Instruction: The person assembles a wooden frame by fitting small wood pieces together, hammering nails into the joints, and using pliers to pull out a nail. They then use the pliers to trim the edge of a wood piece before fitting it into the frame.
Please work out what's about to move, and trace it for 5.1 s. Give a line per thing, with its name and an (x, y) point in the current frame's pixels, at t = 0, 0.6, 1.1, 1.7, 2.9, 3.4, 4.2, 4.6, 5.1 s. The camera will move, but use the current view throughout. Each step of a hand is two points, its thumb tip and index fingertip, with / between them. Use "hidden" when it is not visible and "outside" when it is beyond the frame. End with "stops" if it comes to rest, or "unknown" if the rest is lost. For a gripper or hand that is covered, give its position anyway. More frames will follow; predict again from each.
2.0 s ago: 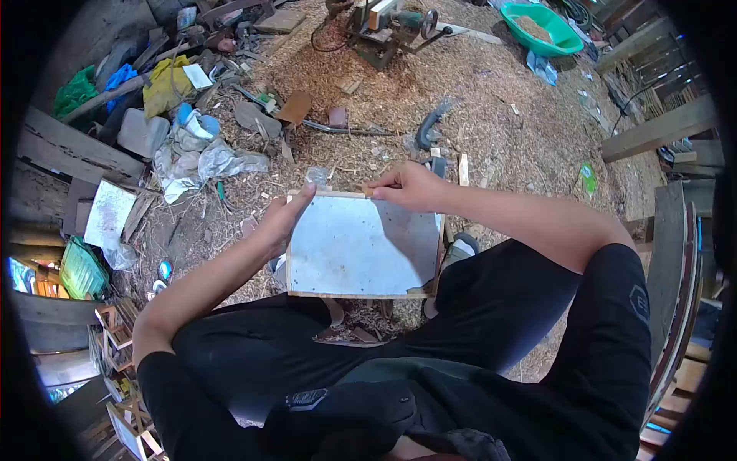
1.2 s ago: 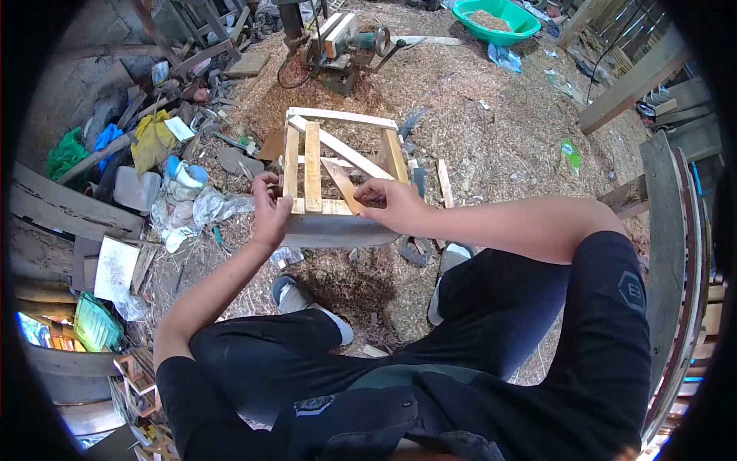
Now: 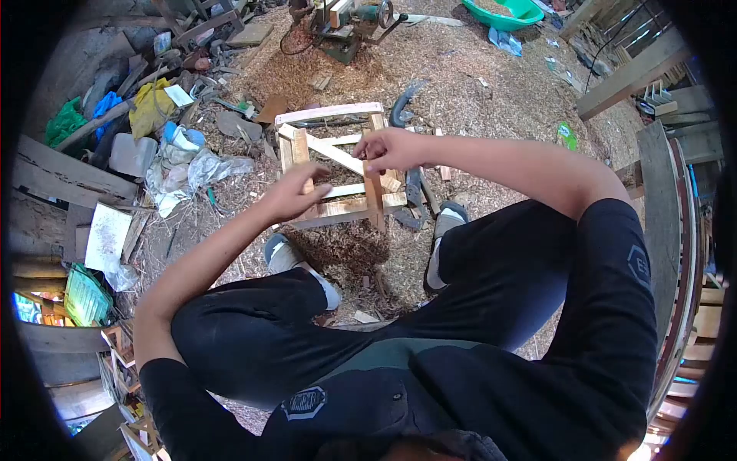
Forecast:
wooden frame with white base panel: (336, 171) (336, 171) (338, 164) (340, 171) (336, 190) (322, 192) stops
short wood strip with pointed end: (373, 194) (364, 191) (369, 191) (369, 189) (368, 144) (343, 148) (345, 149) (342, 146) (340, 145)
left hand: (328, 189)/(322, 171) (349, 214)/(352, 188) (354, 198)/(367, 160) (348, 174)/(359, 156) (332, 167)/(335, 171) (322, 162)/(317, 152) (328, 160)/(316, 154) stops
right hand: (367, 168)/(362, 163) (366, 168)/(359, 165) (367, 164)/(365, 157) (398, 195)/(406, 180) (386, 144)/(376, 141) (362, 147)/(353, 143) (369, 147)/(377, 136) (367, 147)/(366, 135) (368, 149)/(364, 129)

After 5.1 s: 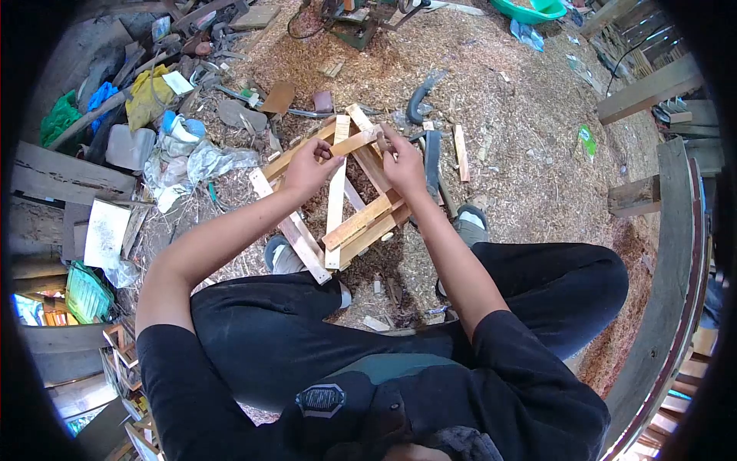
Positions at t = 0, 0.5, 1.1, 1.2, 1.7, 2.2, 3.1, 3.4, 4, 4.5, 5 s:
left hand: (342, 159)/(327, 150) (334, 161)/(328, 150) (335, 156)/(330, 148) (333, 151)/(330, 145) (335, 148)/(333, 154) (336, 145)/(337, 151) (336, 148)/(325, 137) (341, 158)/(335, 145) stops
right hand: (388, 150)/(383, 127) (385, 152)/(375, 128) (384, 156)/(372, 136) (383, 157)/(372, 136) (383, 158)/(371, 135) (383, 157)/(370, 135) (381, 157)/(370, 136) (382, 155)/(371, 135) (393, 148)/(387, 128) (393, 152)/(383, 127) (391, 157)/(376, 126)

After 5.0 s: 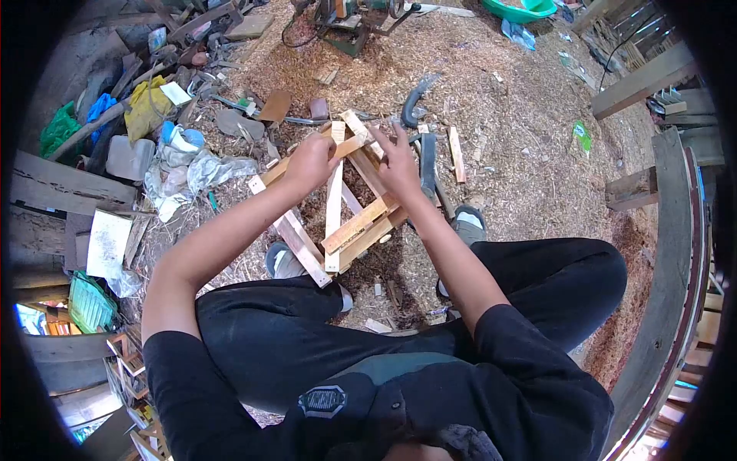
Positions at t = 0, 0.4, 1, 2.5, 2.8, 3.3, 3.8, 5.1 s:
short wood strip with pointed end: (348, 146) (350, 145) (351, 144) (351, 145) (351, 144) (361, 138) stops
hammer with wooden handle: (443, 198) (443, 198) (443, 198) (443, 198) (443, 198) hidden hidden (413, 127)
left hand: (336, 160)/(330, 152) (334, 161)/(330, 153) (334, 159)/(330, 155) (333, 155)/(329, 155) (333, 151)/(333, 146) (341, 154)/(352, 145) (352, 163)/(366, 144) (351, 173)/(358, 147)
right hand: (386, 161)/(370, 131) (382, 162)/(365, 140) (372, 161)/(365, 139) (371, 167)/(366, 141) (371, 166)/(366, 142) (381, 156)/(372, 138) (439, 200)/(443, 188) (448, 142)/(435, 130)

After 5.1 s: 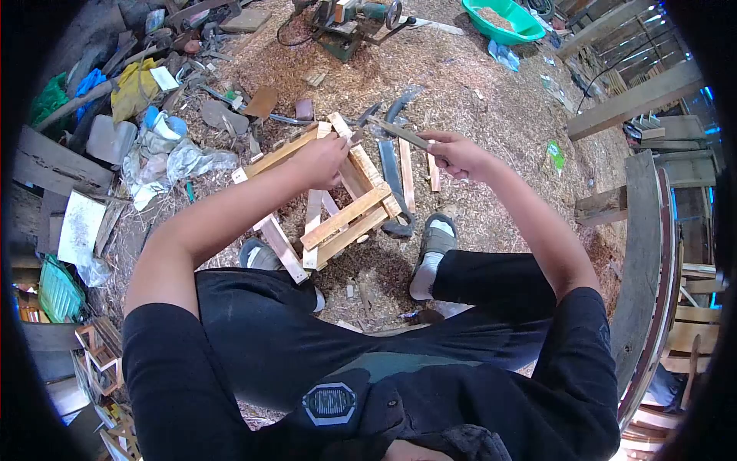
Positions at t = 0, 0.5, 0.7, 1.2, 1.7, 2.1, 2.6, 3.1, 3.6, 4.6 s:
hammer with wooden handle: (401, 133) (397, 128) (401, 124) (396, 133) (399, 129) (405, 124) (385, 153) (380, 154) (379, 154) (382, 148)
right hand: (431, 150)/(419, 138) (430, 140)/(414, 129) (430, 137)/(414, 125) (428, 146)/(411, 134) (430, 143)/(413, 131) (420, 162)/(424, 157) (403, 178)/(404, 190) (397, 173)/(401, 190) (399, 170)/(403, 184) (403, 158)/(406, 186)

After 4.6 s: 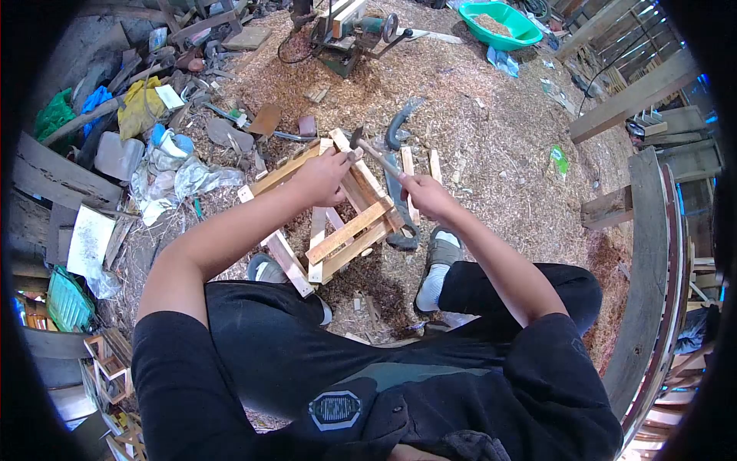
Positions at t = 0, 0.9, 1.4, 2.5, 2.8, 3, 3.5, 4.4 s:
hammer with wooden handle: (383, 163) (394, 135) (384, 162) (382, 146) (383, 158) (391, 139) (385, 154) (387, 167)
right hand: (403, 171)/(408, 199) (412, 159)/(412, 180) (403, 174)/(408, 199) (401, 169)/(402, 190) (401, 174)/(408, 197) (406, 164)/(404, 185) (405, 167)/(407, 197) (407, 178)/(409, 192)

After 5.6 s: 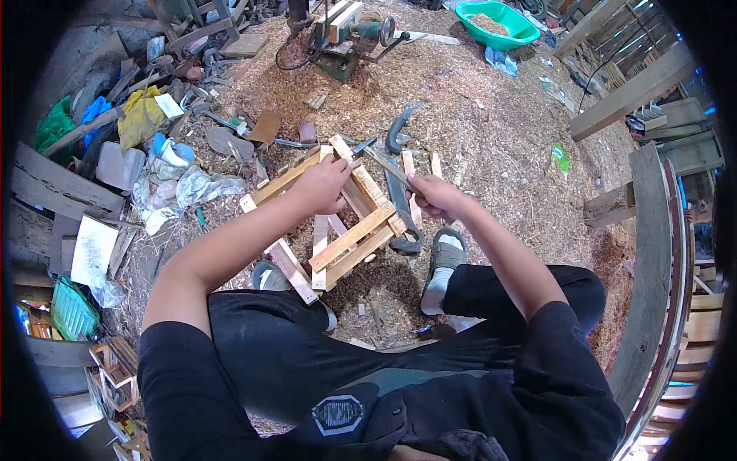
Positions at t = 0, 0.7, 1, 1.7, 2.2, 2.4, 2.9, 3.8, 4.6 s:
short wood strip with pointed end: (355, 164) (356, 165) (355, 165) (356, 161) (354, 159) (354, 159) (354, 159) (351, 163) (331, 172)
hammer with wooden handle: (391, 169) (390, 162) (391, 162) (380, 141) (369, 141) (369, 141) (371, 141) (364, 129) (350, 126)
left hand: (338, 198)/(346, 170) (340, 199)/(344, 172) (339, 200)/(344, 172) (336, 200)/(348, 169) (329, 192)/(348, 168) (326, 189)/(347, 169) (326, 183)/(349, 168) (331, 182)/(346, 169) (310, 159)/(324, 143)
right hand: (410, 177)/(410, 199) (415, 166)/(417, 185) (415, 169)/(417, 188) (375, 163)/(382, 171) (359, 160)/(367, 166) (357, 159)/(366, 166) (358, 158)/(364, 164) (365, 161)/(368, 154) (351, 161)/(365, 150)

